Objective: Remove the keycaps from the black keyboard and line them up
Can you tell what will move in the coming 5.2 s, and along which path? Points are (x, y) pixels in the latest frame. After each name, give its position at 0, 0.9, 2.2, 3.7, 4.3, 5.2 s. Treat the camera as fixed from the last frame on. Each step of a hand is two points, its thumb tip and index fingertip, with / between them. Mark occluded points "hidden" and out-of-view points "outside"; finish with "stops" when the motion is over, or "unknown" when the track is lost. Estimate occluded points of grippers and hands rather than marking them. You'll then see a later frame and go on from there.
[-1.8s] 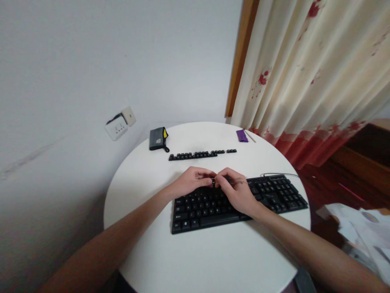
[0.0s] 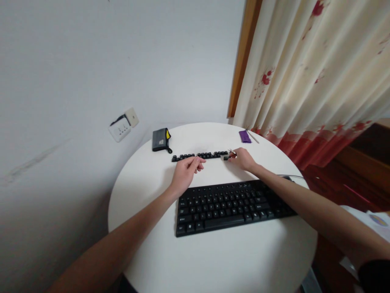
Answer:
wire keycap puller: (233, 154) (231, 152) (242, 148) (246, 157) stops
left hand: (200, 158)/(205, 163) (198, 157)/(203, 164) (169, 150)/(169, 147) (171, 160)/(172, 157) stops
right hand: (230, 159)/(230, 158) (227, 159)/(230, 159) (234, 153)/(237, 156) (235, 163)/(236, 165) stops

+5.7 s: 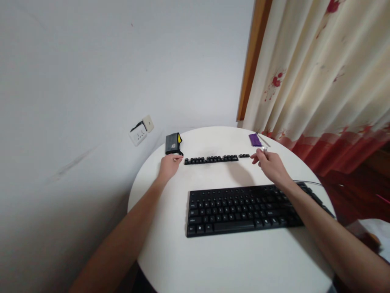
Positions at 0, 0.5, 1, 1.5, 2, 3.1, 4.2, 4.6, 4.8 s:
wire keycap puller: (265, 154) (272, 153) (282, 150) (295, 143) (291, 179) (288, 183) (238, 175) stops
small black keycap: hidden hidden hidden hidden hidden (278, 191) (225, 178) stops
left hand: (181, 158)/(184, 158) (181, 151)/(184, 147) (180, 153)/(185, 149) (181, 153)/(186, 149) (189, 155)/(193, 152) (192, 157)/(197, 155) (224, 181)/(226, 176) (225, 183)/(226, 178) (227, 182)/(227, 177)
right hand: (255, 149)/(251, 160) (284, 140)/(263, 150) (286, 139)/(280, 145) (303, 135)/(294, 140) (287, 170)/(286, 181) (284, 176)/(282, 184) (230, 172)/(229, 180) (233, 170)/(233, 177) (235, 168)/(234, 175)

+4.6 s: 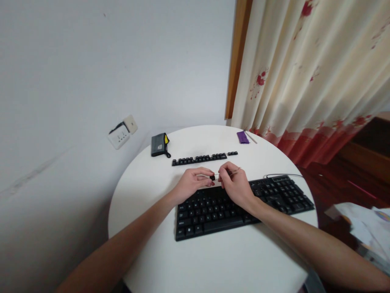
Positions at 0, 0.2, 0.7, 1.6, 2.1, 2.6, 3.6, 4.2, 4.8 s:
wire keycap puller: (225, 173) (226, 172) (230, 168) (239, 155) (240, 156) (237, 153) (236, 151) (268, 150) (278, 176)
small black keycap: (213, 177) (213, 176) (211, 173) (234, 160) (233, 160) (231, 157) stops
left hand: (213, 182)/(214, 177) (214, 181)/(215, 176) (211, 177)/(212, 173) (201, 165)/(205, 168) stops
right hand: (220, 169)/(220, 176) (221, 167)/(222, 174) (228, 163)/(225, 171) (235, 162)/(235, 161) (236, 163)/(237, 163) (234, 160)/(234, 159) (233, 159)/(233, 159) (272, 136)/(259, 149) (275, 166)/(274, 179)

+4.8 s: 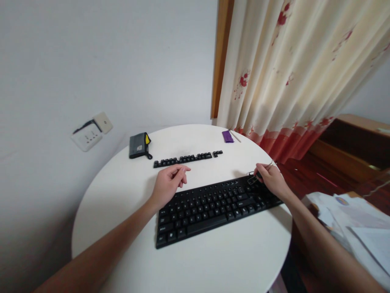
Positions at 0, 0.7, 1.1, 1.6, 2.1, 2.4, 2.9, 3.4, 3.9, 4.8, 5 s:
wire keycap puller: (259, 173) (257, 173) (258, 174) (222, 168) (211, 181) (212, 176) (216, 170) (208, 184) (228, 156) (225, 153) (225, 153)
small black keycap: hidden hidden (250, 182) (204, 177) (197, 180) (198, 178) (193, 174) (197, 179) (222, 159) (220, 156) (220, 156)
left hand: (186, 169)/(190, 172) (185, 169)/(189, 172) (186, 169)/(190, 172) (199, 183)/(202, 172) (198, 185)/(199, 178) (199, 182)/(200, 178) (196, 178)/(198, 173) (198, 184)/(196, 180) (182, 165)/(188, 173) stops
right hand: (256, 164)/(256, 176) (251, 168)/(252, 178) (254, 165)/(254, 175) (211, 166)/(212, 174) (200, 179)/(197, 184) (203, 174)/(202, 180) (212, 164)/(209, 174) (202, 184)/(197, 181) (225, 162)/(224, 160) (223, 159)/(223, 158) (223, 158)/(223, 157)

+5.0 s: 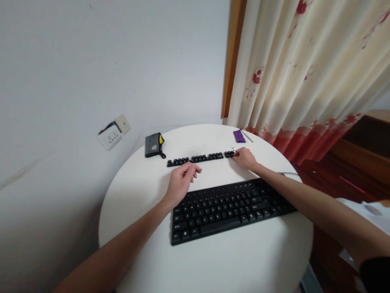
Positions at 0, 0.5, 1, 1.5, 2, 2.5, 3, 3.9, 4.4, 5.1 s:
wire keycap puller: (236, 153) (235, 152) (235, 152) (271, 142) (280, 173) (275, 176) (278, 175) (231, 165) (227, 179) (228, 175)
small black keycap: hidden hidden hidden hidden hidden hidden (268, 185) (214, 173) (211, 181) (208, 175)
left hand: (195, 165)/(201, 173) (197, 167)/(201, 175) (197, 167)/(201, 175) (195, 165)/(199, 173) (194, 164)/(198, 172) (194, 164)/(198, 172) (194, 164)/(198, 172) (209, 176)/(208, 159) (211, 183)/(213, 178) (209, 179)/(211, 174)
right hand: (234, 158)/(235, 157) (234, 158)/(234, 157) (233, 158)/(234, 157) (271, 131)/(261, 144) (277, 164)/(277, 177) (268, 171)/(271, 181) (273, 167)/(273, 179) (221, 164)/(221, 173) (217, 176)/(215, 183) (221, 172)/(219, 176)

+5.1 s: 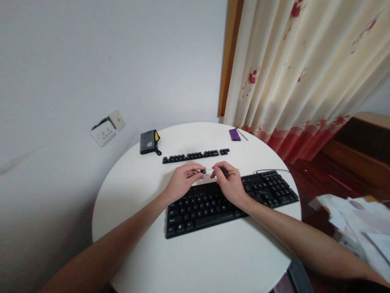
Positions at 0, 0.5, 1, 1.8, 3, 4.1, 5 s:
wire keycap puller: (222, 171) (220, 177) (218, 181) (238, 150) (234, 149) (283, 153) (273, 171)
small black keycap: (203, 171) (205, 173) (207, 177) (232, 154) (229, 152) stops
left hand: (204, 174)/(206, 171) (205, 177)/(206, 173) (206, 180)/(205, 176) (187, 158)/(194, 165) stops
right hand: (215, 168)/(213, 172) (213, 173)/(206, 173) (208, 181)/(207, 178) (234, 156)/(234, 154) (231, 155)/(231, 154) (288, 138)/(275, 150) (266, 168)/(267, 175)

